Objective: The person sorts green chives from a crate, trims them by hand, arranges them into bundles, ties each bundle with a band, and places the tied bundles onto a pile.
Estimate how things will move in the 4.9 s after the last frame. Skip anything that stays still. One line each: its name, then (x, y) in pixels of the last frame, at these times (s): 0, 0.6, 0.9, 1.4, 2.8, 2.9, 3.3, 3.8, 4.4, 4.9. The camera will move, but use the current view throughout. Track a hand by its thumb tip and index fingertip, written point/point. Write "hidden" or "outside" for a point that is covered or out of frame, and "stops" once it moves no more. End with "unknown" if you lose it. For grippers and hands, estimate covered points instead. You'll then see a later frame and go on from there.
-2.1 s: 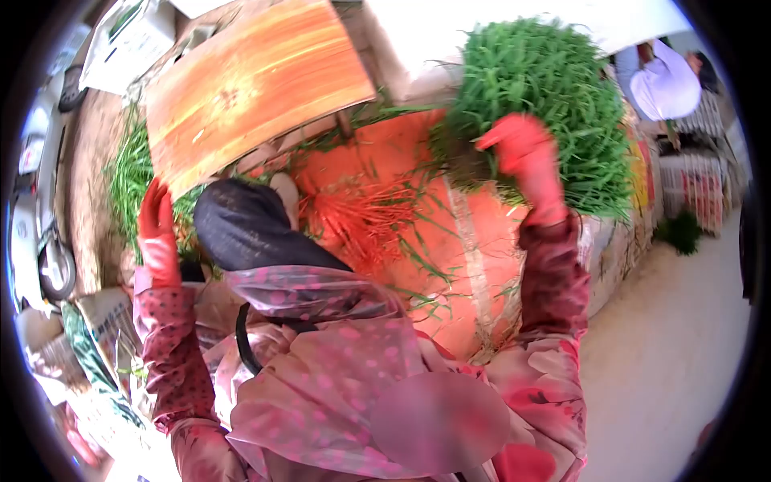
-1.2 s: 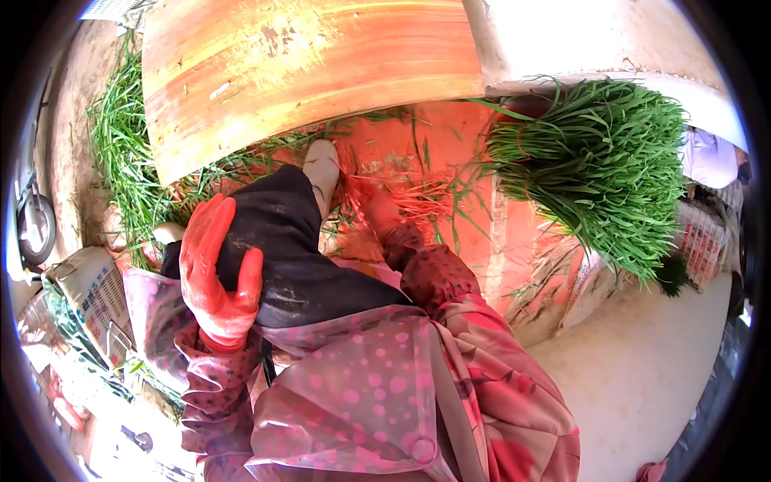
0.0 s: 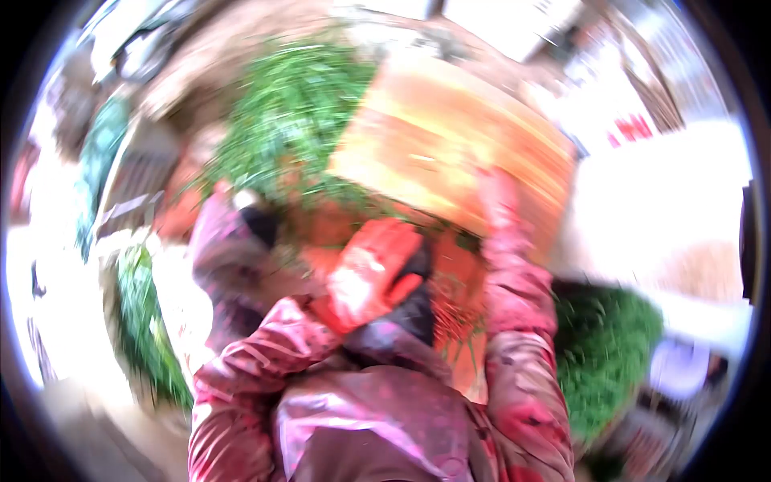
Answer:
thin red band: (484, 172) hidden hidden hidden (460, 167) stops
small bunch of green chives: hidden (165, 360) (173, 352) (162, 378) (120, 297) (119, 276) (153, 256) (183, 356) (188, 300) (197, 319)
left hand: (409, 277)/(414, 237) (172, 352)/(155, 351) (185, 345)/(161, 348) (155, 367)/(151, 359) (117, 306)/(125, 260) (135, 305)/(145, 255) (212, 320)/(231, 272) (177, 280)/(214, 273) (202, 320)/(209, 309) (211, 346)/(216, 337)
right hand: (480, 170)/(482, 179) (466, 148)/(467, 147) (384, 184)/(390, 181) (285, 205)/(275, 173) (153, 364)/(144, 333) (164, 323)/(158, 274) (100, 252)/(110, 219) (156, 350)/(141, 336) (172, 266)/(147, 242) (180, 233)/(178, 190)

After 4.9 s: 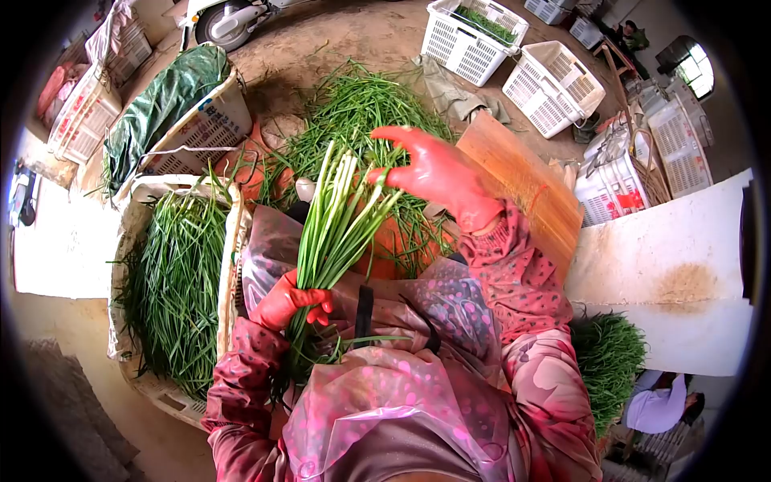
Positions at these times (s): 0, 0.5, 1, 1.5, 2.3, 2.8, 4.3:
small bunch of green chives: (317, 265) (302, 269) (299, 275) (282, 266) (285, 217) (382, 190) (373, 261)
left hand: (325, 294)/(329, 288) (302, 297)/(312, 288) (303, 302)/(308, 298) (273, 290)/(277, 252) (288, 237)/(277, 194) (340, 212)/(336, 188) (336, 194)/(351, 179)
right hand: (379, 173)/(382, 142) (356, 244)/(345, 231) (362, 217)/(360, 226) (369, 191)/(362, 176) (296, 228)/(295, 211) (379, 203)/(365, 210) (341, 197)/(339, 167)

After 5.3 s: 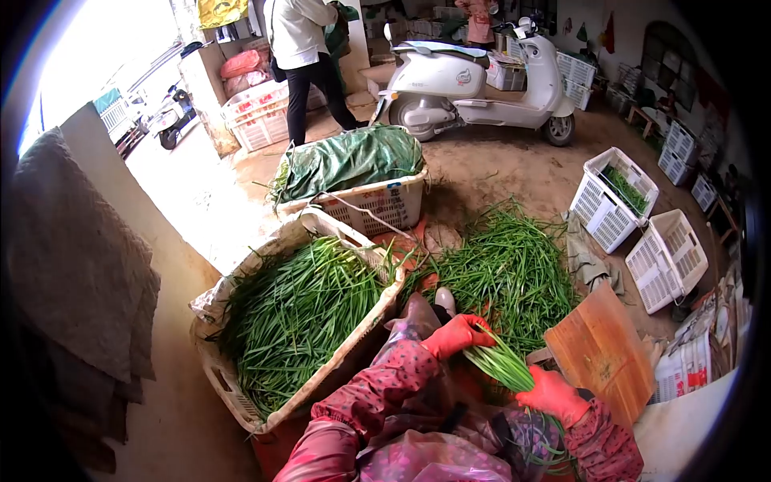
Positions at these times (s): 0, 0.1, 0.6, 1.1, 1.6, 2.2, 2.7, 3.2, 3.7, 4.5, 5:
small bunch of green chives: (520, 377) (526, 386) (625, 389) (617, 383) (606, 374) stops
large bunch of green chives: hidden hidden hidden hidden hidden hidden hidden hidden (296, 281) (306, 306) (302, 306)
left hand: (493, 344)/(491, 342) (499, 352)/(495, 349) (483, 356)/(481, 351) (479, 386)/(479, 381) (379, 381)/(380, 373) (328, 295)/(311, 278) (335, 298)/(317, 282) (310, 279)/(296, 250) (312, 277)/(301, 267) (324, 301)/(308, 285) (333, 277)/(332, 274)
right hand: (519, 396)/(529, 385) (525, 402)/(533, 392) (608, 395)/(610, 386) (607, 381)/(613, 375) (557, 347)/(558, 333) (509, 374)/(510, 361) (485, 370)/(485, 357) (447, 353)/(445, 337) (410, 320)/(407, 306) (350, 272)/(351, 262) (334, 278)/(338, 262)

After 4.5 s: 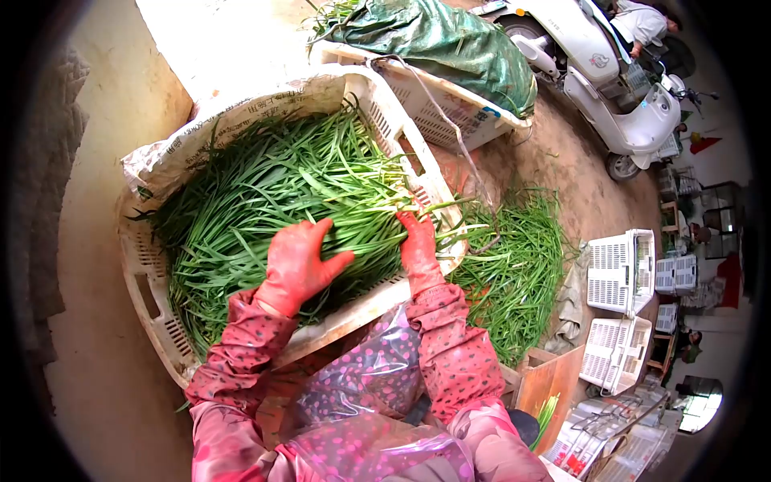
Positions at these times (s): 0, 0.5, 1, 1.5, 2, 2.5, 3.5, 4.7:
large bunch of green chives: (307, 239) (304, 244) (310, 275) (359, 350) (365, 336) (399, 363) (518, 323) (509, 347)
left hand: (346, 252)/(329, 213) (377, 221)/(376, 211) (359, 268)/(369, 255) (382, 414)/(418, 358) (340, 373)/(379, 368) (388, 411)/(411, 399) (493, 350)/(500, 328) (655, 352)/(669, 326)
right hand: (397, 211)/(401, 192) (382, 227)/(392, 194) (357, 246)/(362, 231) (444, 322)/(444, 305) (415, 476)/(401, 462) (441, 376)/(401, 373) (503, 356)/(504, 337) (502, 343)/(504, 333)

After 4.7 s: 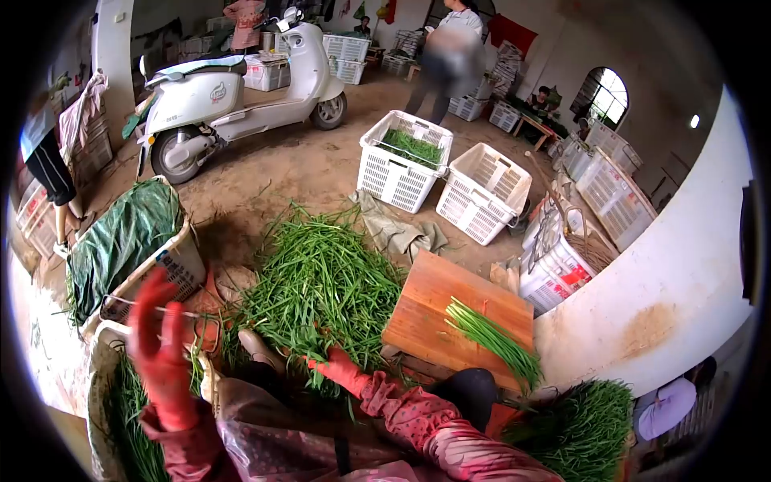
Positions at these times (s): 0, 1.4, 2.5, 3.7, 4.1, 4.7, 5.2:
large bunch of green chives: (323, 355) (325, 366) (234, 467) (274, 463) (284, 460) (276, 479) (277, 478)
left hand: (175, 314)/(164, 286) (317, 417)/(333, 415) outside outside outside outside outside
right hand: (309, 363)/(307, 353) (309, 355)/(306, 349) outside (286, 385)/(269, 389) (309, 355)/(294, 354) (309, 374)/(311, 374) (327, 399)/(323, 402)

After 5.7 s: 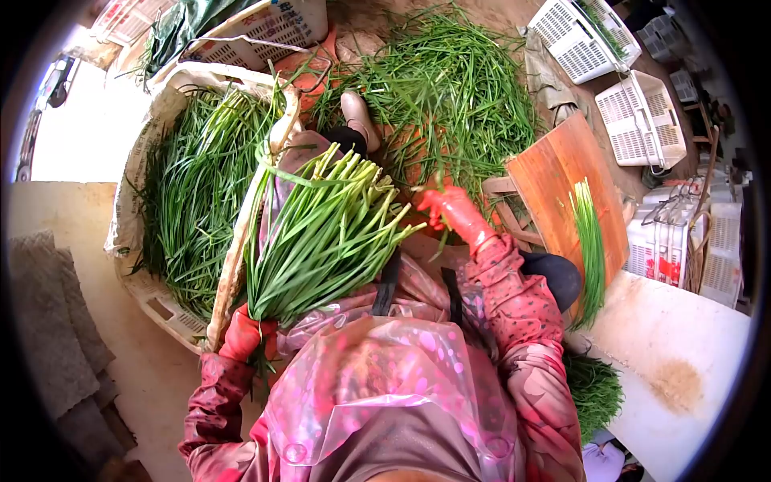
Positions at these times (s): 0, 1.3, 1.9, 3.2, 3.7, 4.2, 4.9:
large bunch of green chives: (313, 247) (325, 254) (325, 245) (299, 224) stops
left hand: (273, 326)/(274, 307) (278, 326)/(280, 306) (273, 328)/(277, 308) (263, 294)/(250, 248) (260, 300)/(261, 281) (263, 299)/(251, 252) (263, 298)/(252, 251)
right hand: (424, 195)/(420, 208) (368, 165)/(373, 134) (388, 164)/(383, 183) (433, 131)/(416, 140) (447, 172)/(435, 193) (375, 208)/(373, 211) (356, 162)/(364, 167)

